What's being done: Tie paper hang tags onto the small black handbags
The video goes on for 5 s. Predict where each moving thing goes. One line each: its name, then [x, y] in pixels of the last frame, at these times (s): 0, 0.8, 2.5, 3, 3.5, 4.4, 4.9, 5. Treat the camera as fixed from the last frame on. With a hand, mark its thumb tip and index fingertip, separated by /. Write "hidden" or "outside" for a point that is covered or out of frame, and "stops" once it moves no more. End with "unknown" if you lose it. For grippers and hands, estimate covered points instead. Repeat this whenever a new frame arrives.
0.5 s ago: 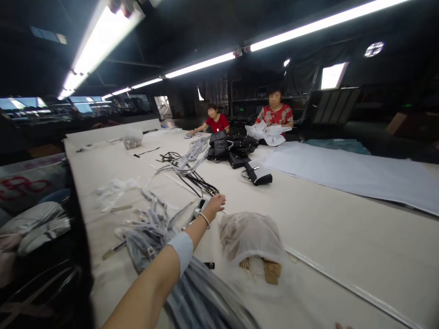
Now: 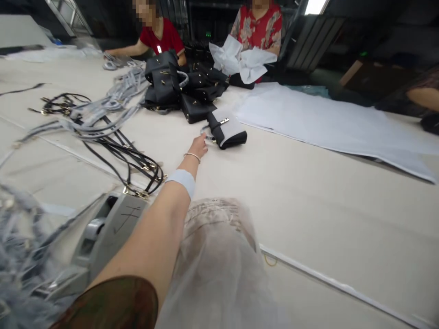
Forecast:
small black handbag with wrapped handle: [226, 130] [311, 162] outside stops
left hand: [206, 131]/[204, 136] [350, 162]/[351, 154] [239, 284]/[228, 278] [235, 286]/[229, 285] unknown

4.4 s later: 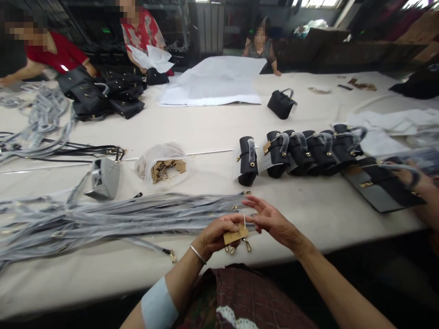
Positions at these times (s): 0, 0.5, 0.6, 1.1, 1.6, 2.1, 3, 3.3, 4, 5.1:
brown paper hang tag with string: [235, 236] [231, 220] [236, 219] [243, 204] [246, 190] [252, 173] [263, 145] [260, 137] hidden [234, 149]
left hand: [238, 231]/[251, 221] [239, 213]/[237, 213] [243, 213]/[239, 212] [246, 199]/[243, 198] [239, 190]/[241, 189] [246, 146]/[250, 143] [239, 130]/[238, 138] [242, 132]/[240, 138] [248, 129]/[250, 127] [228, 151]/[225, 154]
right hand: [252, 216]/[247, 199] [276, 210]/[277, 216] [284, 203]/[280, 206] [261, 184]/[256, 173] [266, 164]/[259, 166] [249, 147]/[247, 152] [257, 132]/[253, 137] [255, 134]/[251, 136] [248, 136]/[251, 139] [249, 149]/[250, 156]

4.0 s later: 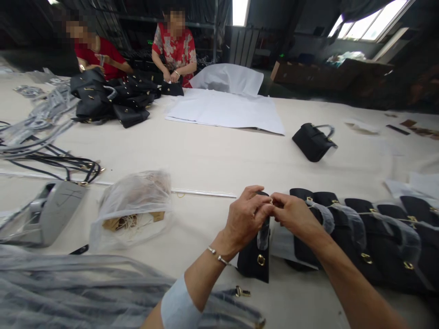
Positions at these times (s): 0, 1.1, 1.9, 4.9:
small black handbag with wrapped handle: [255, 242] [258, 235] outside hidden
brown paper hang tag with string: hidden [238, 205] outside hidden
left hand: [267, 201]/[270, 197] [228, 208]/[224, 207] [241, 278]/[229, 260] [187, 229]/[191, 224]
right hand: [264, 205]/[269, 210] [263, 231]/[262, 237] outside unknown

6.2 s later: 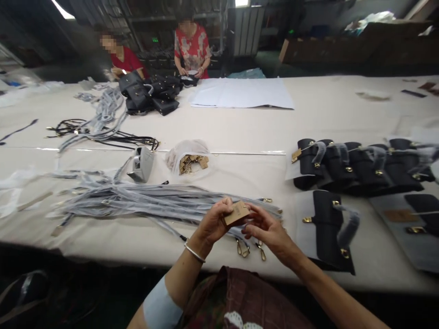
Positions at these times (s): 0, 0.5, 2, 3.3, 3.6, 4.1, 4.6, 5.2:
brown paper hang tag with string: [237, 213] [258, 217] [284, 239] hidden hidden [378, 289] [368, 232] [342, 199]
left hand: [234, 209]/[228, 210] [257, 211]/[259, 214] [280, 227]/[286, 233] [340, 229]/[350, 231] [334, 227]/[333, 229] [335, 225]/[325, 227] [331, 216]/[322, 219] [338, 191]/[327, 195]
right hand: [246, 225]/[244, 203] [277, 236]/[270, 231] [305, 254]/[300, 256] [351, 247]/[336, 235] [356, 239]/[344, 235] [351, 254]/[353, 266] [368, 236]/[369, 233] [352, 199]/[356, 199]

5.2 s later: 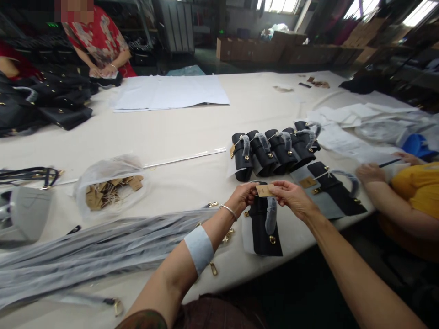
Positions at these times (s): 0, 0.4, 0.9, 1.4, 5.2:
brown paper hang tag with string: [265, 190] [264, 191] [266, 190] [248, 189] hidden
left hand: [261, 183]/[255, 188] [259, 181]/[256, 185] [260, 191]/[260, 193] [245, 188]/[244, 190] unknown
right hand: [270, 189]/[274, 186] [267, 189]/[272, 187] [268, 187]/[276, 189] [269, 202]/[275, 196] unknown

